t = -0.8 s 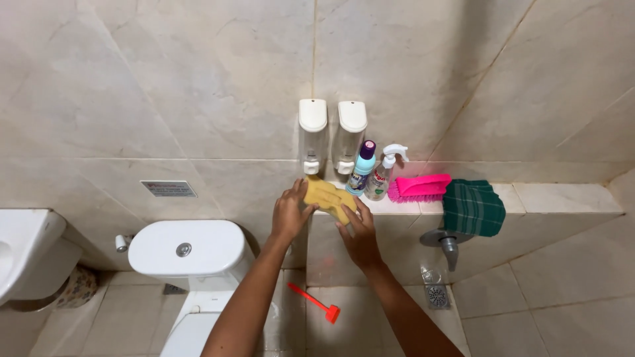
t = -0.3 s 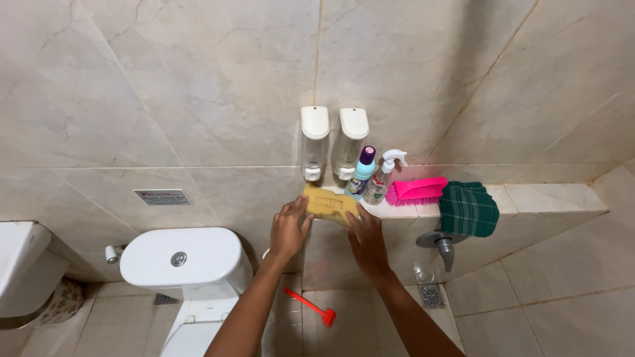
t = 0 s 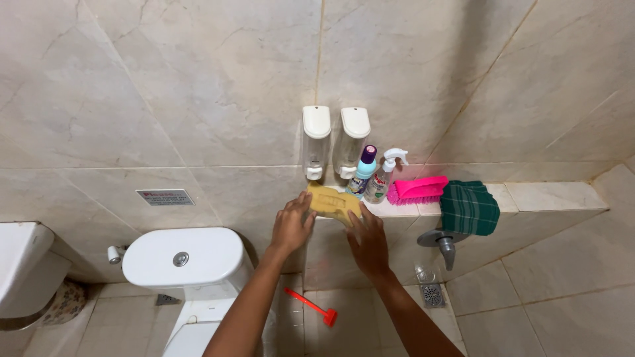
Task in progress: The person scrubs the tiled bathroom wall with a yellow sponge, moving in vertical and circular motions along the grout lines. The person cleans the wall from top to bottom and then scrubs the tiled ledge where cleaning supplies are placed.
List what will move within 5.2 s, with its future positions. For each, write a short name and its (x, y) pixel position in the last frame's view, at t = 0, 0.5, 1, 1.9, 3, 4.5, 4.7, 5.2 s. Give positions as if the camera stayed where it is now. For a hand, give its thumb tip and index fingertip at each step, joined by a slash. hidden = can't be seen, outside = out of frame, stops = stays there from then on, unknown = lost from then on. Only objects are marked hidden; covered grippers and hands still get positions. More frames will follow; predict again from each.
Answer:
left hand: (314, 213)/(310, 193) (324, 224)/(325, 199) (323, 222)/(324, 200) (321, 220)/(325, 199) (329, 217)/(324, 199) (325, 218)/(325, 193) (323, 216)/(326, 193) (321, 238)/(318, 206)
right hand: (347, 231)/(350, 211) (330, 232)/(329, 202) (330, 234)/(328, 204) (346, 226)/(344, 208) (348, 226)/(341, 206) (348, 226)/(347, 206) (347, 227)/(346, 207) (352, 236)/(353, 210)

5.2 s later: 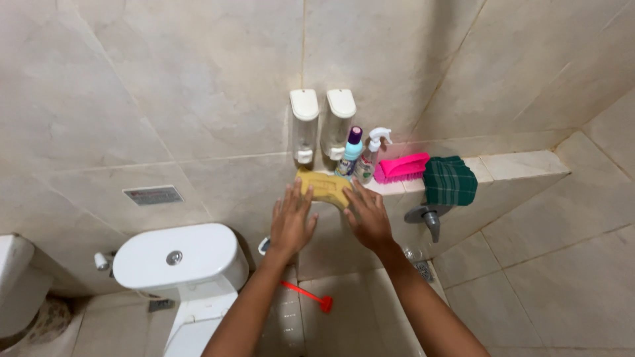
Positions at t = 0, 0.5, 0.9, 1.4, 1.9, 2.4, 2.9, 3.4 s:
left hand: (317, 218)/(313, 188) (316, 250)/(304, 218) (327, 303)/(308, 274) outside/(264, 348) outside (267, 346)/(239, 317) (389, 245)/(378, 210) (419, 179)/(409, 149)
right hand: (347, 214)/(346, 188) (404, 250)/(404, 220) (440, 276)/(442, 244) (415, 286)/(411, 254) (371, 286)/(366, 253) (376, 276)/(376, 244) (404, 203)/(422, 170) (398, 157)/(402, 136)

